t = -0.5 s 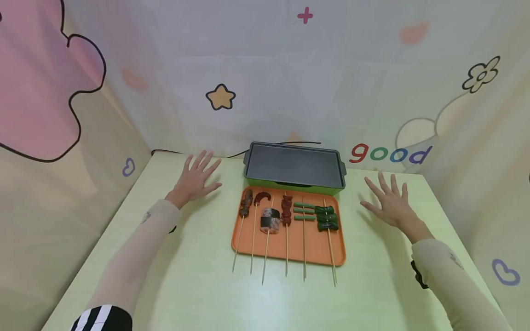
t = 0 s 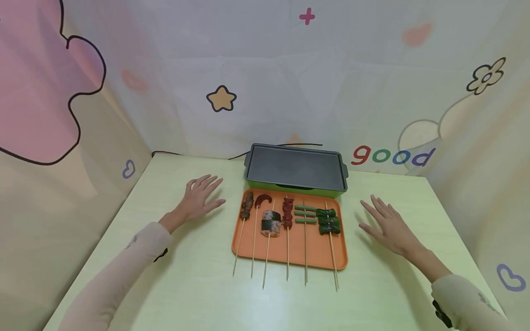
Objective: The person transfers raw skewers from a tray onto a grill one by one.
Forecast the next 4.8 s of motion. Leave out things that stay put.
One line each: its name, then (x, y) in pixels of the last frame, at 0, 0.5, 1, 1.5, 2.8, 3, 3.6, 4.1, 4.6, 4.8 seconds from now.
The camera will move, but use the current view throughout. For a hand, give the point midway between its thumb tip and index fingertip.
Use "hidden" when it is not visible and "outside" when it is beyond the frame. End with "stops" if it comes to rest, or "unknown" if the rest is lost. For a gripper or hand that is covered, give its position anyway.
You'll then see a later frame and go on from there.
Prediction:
green pepper skewer: (329, 222) (329, 222) (329, 222) (329, 222) (332, 218) (328, 216) (319, 193) (326, 173) (330, 166) (330, 169)
left hand: (229, 188) (241, 203) (242, 206) (244, 210) (243, 203) stops
right hand: (357, 210) (343, 224) (337, 240) (336, 257) (338, 260) (338, 261) (326, 238) (326, 213) (329, 197) (330, 196)

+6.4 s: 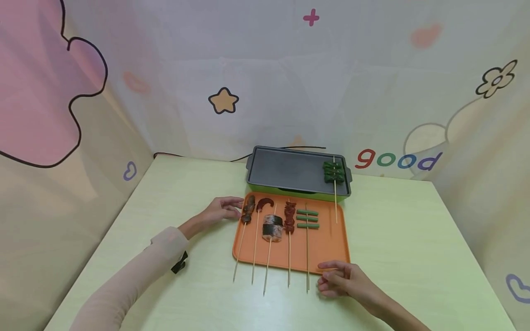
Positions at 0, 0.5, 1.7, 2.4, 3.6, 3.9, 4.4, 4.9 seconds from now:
green bean skewer: (307, 221) (307, 221) (304, 205) (308, 172) (312, 168) stops
right hand: (319, 263) (308, 267) (311, 263) (308, 227) (310, 205) (311, 206) (313, 227) (302, 256)

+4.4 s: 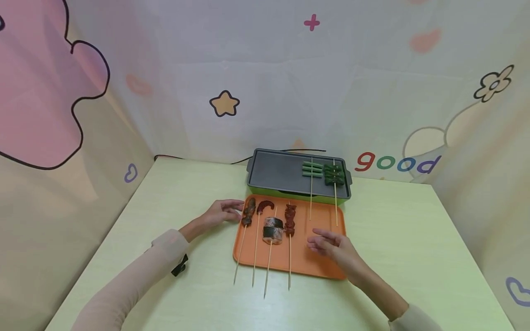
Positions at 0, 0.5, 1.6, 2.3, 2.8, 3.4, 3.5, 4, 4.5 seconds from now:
red meat skewer: (290, 221) (290, 221) (290, 220) (291, 220) (286, 216) (287, 188) (287, 184) (293, 172) (297, 172)
right hand: (313, 229) (303, 259) (296, 265) (299, 267) (301, 268) (293, 242) (292, 236) (292, 212) (295, 204)

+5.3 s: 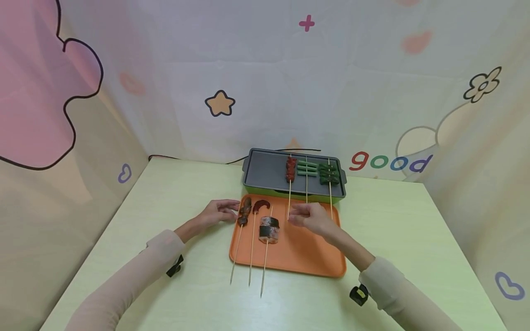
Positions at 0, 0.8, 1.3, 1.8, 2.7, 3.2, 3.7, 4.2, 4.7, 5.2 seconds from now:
brown meat skewer: (244, 212) (244, 212) (244, 212) (244, 212) (245, 212) (242, 210) (232, 187) (249, 167) (254, 162) (255, 163)
left hand: (242, 206) (242, 206) (243, 208) (237, 243) (242, 253) (239, 253) (238, 234) (249, 212) (253, 199) (252, 198)
right hand: (291, 209) (342, 231) (340, 222) stops

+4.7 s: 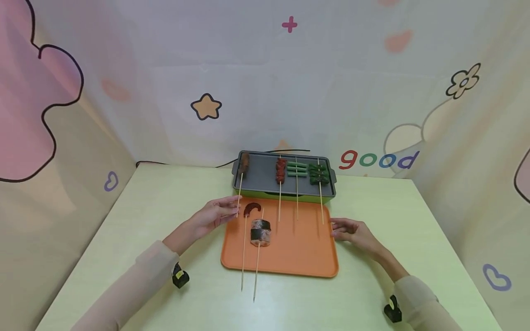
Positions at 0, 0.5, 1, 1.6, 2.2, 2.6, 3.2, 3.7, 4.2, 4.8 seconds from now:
curved red tentacle skewer: (249, 207) (249, 207) (249, 207) (249, 207) (249, 207) (249, 207) (249, 207) (251, 201) (252, 196) (263, 174)
left hand: (244, 201) (243, 201) (243, 200) (239, 229) (241, 262) (246, 261) (245, 259) (245, 258) (243, 257) (252, 238)

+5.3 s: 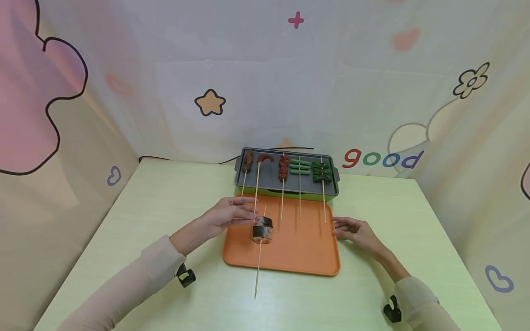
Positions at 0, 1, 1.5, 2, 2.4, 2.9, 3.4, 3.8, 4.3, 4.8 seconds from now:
left hand: (259, 205) (258, 196) (255, 196) (248, 217) (250, 258) (259, 273) stops

